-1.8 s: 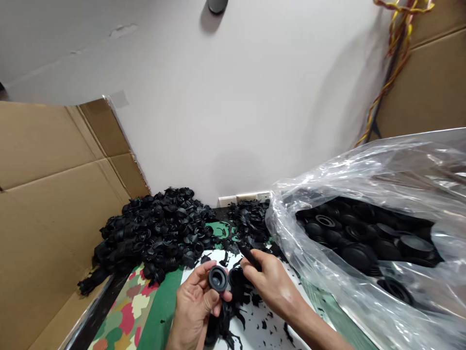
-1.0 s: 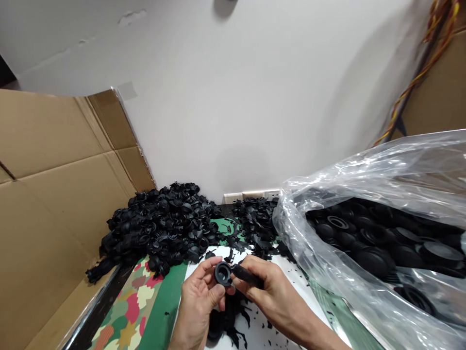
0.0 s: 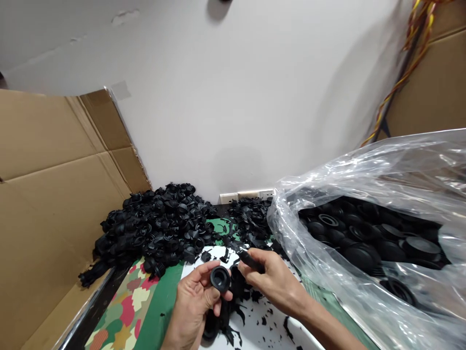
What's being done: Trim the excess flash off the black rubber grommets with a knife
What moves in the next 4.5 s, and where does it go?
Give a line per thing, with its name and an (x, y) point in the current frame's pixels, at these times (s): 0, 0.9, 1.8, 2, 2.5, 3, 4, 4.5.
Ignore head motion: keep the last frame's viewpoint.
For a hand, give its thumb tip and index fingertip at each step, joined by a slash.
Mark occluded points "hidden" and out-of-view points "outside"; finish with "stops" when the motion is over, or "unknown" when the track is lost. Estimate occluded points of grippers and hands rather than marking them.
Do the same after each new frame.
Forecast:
black-handled trimming knife: (253, 262) (228, 305) (251, 263) (249, 266) (246, 270) (234, 285) (234, 281) (237, 266)
left hand: (224, 283)/(219, 263) (225, 283)/(221, 262) (219, 275)/(217, 256) (218, 275)/(217, 257) (217, 273)/(215, 257) (223, 280)/(220, 261) stops
right hand: (247, 270)/(250, 277) (240, 296)/(226, 299) (239, 267)/(245, 273) (235, 269)/(238, 279) (231, 271)/(237, 280) (236, 289)/(225, 293) (232, 285)/(227, 295) (243, 275)/(238, 274)

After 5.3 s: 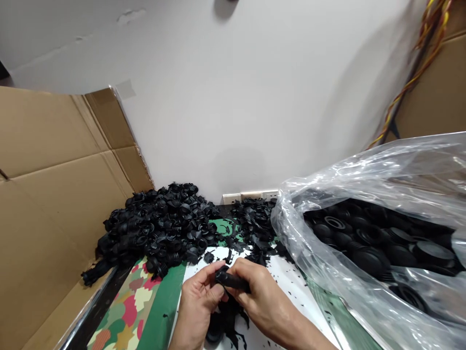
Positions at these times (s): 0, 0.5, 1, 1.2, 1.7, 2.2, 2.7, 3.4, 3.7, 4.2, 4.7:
black-handled trimming knife: (234, 282) (229, 287) (260, 259) (257, 264) (245, 280) (224, 308) (257, 263) (253, 271) (237, 293) (228, 293) (242, 289)
left hand: (227, 279)/(224, 262) (228, 286)/(226, 265) (224, 279)/(221, 259) (226, 279)/(221, 260) (227, 280)/(222, 261) (228, 282)/(222, 265) (228, 280)/(225, 261) (227, 280)/(222, 262) (230, 287)/(224, 264) (230, 288)/(225, 266) (226, 277)/(226, 262)
right hand: (238, 289)/(229, 298) (245, 293)/(236, 289) (249, 261)/(258, 273) (244, 271)/(249, 277) (235, 282)/(234, 295) (237, 293)/(228, 295) (249, 266)/(254, 275) (237, 271)/(240, 284) (241, 293)/(228, 296) (239, 295)/(232, 290) (239, 289)/(231, 292)

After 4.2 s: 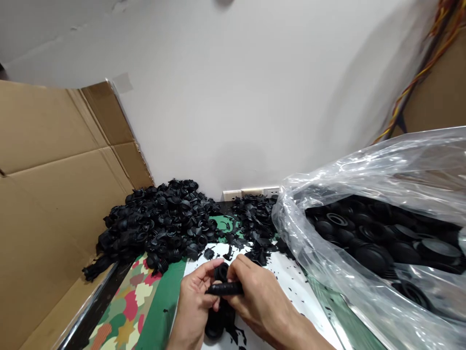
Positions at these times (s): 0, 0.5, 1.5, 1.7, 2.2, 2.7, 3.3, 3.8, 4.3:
black-handled trimming knife: (227, 289) (241, 285) (265, 253) (260, 254) (252, 259) (254, 259) (250, 265) (247, 270) (245, 272)
left hand: (229, 285)/(224, 263) (225, 274)/(225, 259) (223, 272)/(225, 256) (223, 270)/(225, 256) (221, 269)/(226, 257) (222, 271)/(223, 255) (224, 278)/(220, 259) (224, 289)/(224, 265) (227, 289)/(227, 265)
right hand: (238, 291)/(232, 286) (239, 285)/(230, 289) (253, 250)/(260, 263) (251, 256)/(249, 256) (239, 256)/(243, 268) (242, 257)/(243, 267) (235, 263)/(242, 277) (229, 268)/(238, 283) (226, 271)/(234, 287)

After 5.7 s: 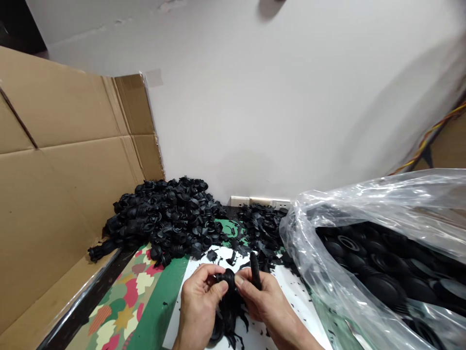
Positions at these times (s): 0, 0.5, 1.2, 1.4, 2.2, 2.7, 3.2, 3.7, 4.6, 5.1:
black-handled trimming knife: (256, 272) (282, 258) (268, 276) (266, 275) (292, 272) (274, 254) (243, 271) (265, 251) (249, 264) (250, 261)
black rubber grommet: (227, 281) (224, 282) (223, 284) (223, 284) (226, 293) (223, 280) (223, 278) (220, 279) (228, 271) (228, 276)
left hand: (225, 283)/(226, 274) (223, 283)/(225, 274) (227, 286)/(228, 278) (227, 287)/(229, 278) (230, 292)/(233, 289) (225, 286)/(224, 274) (223, 282)/(223, 272) (221, 280)/(220, 278) (233, 276)/(222, 258) (233, 280)/(227, 266)
right hand: (230, 274)/(239, 290) (276, 251)/(255, 253) (245, 277)/(244, 273) (243, 274)/(243, 272) (262, 260)/(259, 262) (259, 255)/(256, 264) (228, 282)/(233, 291) (251, 257)/(244, 264) (233, 272)/(237, 282) (234, 271)/(238, 287)

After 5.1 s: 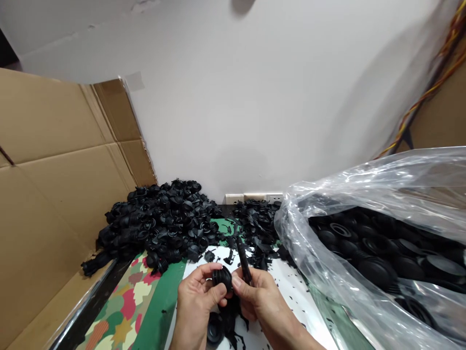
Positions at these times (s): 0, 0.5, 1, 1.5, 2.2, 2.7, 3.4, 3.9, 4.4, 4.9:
black-handled trimming knife: (244, 262) (244, 262) (247, 259) (266, 268) (263, 272) (277, 282) (273, 260) (266, 265) (272, 268) (262, 276)
black rubber grommet: (223, 279) (222, 280) (220, 283) (217, 283) (219, 286) (223, 295) (220, 285) (220, 285) stops
left hand: (228, 282)/(222, 268) (224, 287)/(220, 270) (223, 285)/(220, 278) (224, 284)/(218, 277) (227, 292)/(223, 281) (232, 294)/(228, 292) (226, 293)/(221, 277) (225, 294)/(222, 279) (225, 295)/(223, 279) (228, 296)/(226, 285)
right hand: (228, 273)/(234, 289) (230, 272)/(241, 288) (237, 266)/(234, 277) (243, 271)/(241, 268) (240, 278)/(240, 275) (251, 271)/(246, 275) (253, 260)/(250, 260) (250, 266)/(245, 278) (246, 273)/(241, 270) (238, 283)/(236, 280)

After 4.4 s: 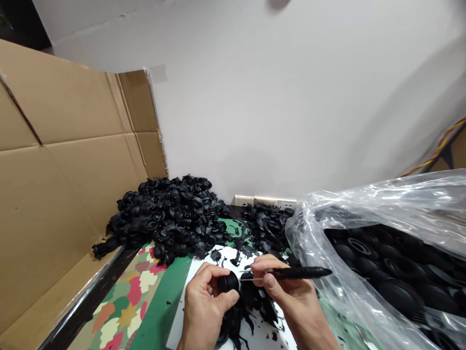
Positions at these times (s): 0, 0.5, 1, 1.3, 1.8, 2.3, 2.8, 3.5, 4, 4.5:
black-handled trimming knife: (288, 273) (276, 280) (278, 306) (290, 260) (283, 264) (261, 259) (256, 268) (379, 244) (329, 282) (275, 268)
black rubber grommet: (229, 284) (229, 286) (232, 291) (234, 292) (231, 288) (224, 271) (230, 277) (318, 233) hidden hidden
black rubber grommet: (220, 328) (220, 328) (220, 328) (220, 328) (220, 328) (220, 328) (220, 328) (220, 328) (216, 344) (224, 289)
left hand: (233, 293)/(231, 277) (236, 295)/(235, 283) (242, 299)/(242, 297) (240, 297)/(238, 288) (236, 294)/(235, 288) (222, 265)/(225, 260) (219, 261)/(232, 286) (215, 257)/(216, 267) (223, 317)/(221, 300) (222, 272)/(222, 285)
right hand: (260, 274)/(253, 270) (250, 283)/(247, 280) (250, 284)/(245, 287) (269, 255)/(268, 257) (265, 262)/(259, 268) (250, 270)/(244, 269) (234, 278)/(238, 289) (342, 239)/(330, 241) (306, 275)/(295, 272) (256, 267)/(252, 277)

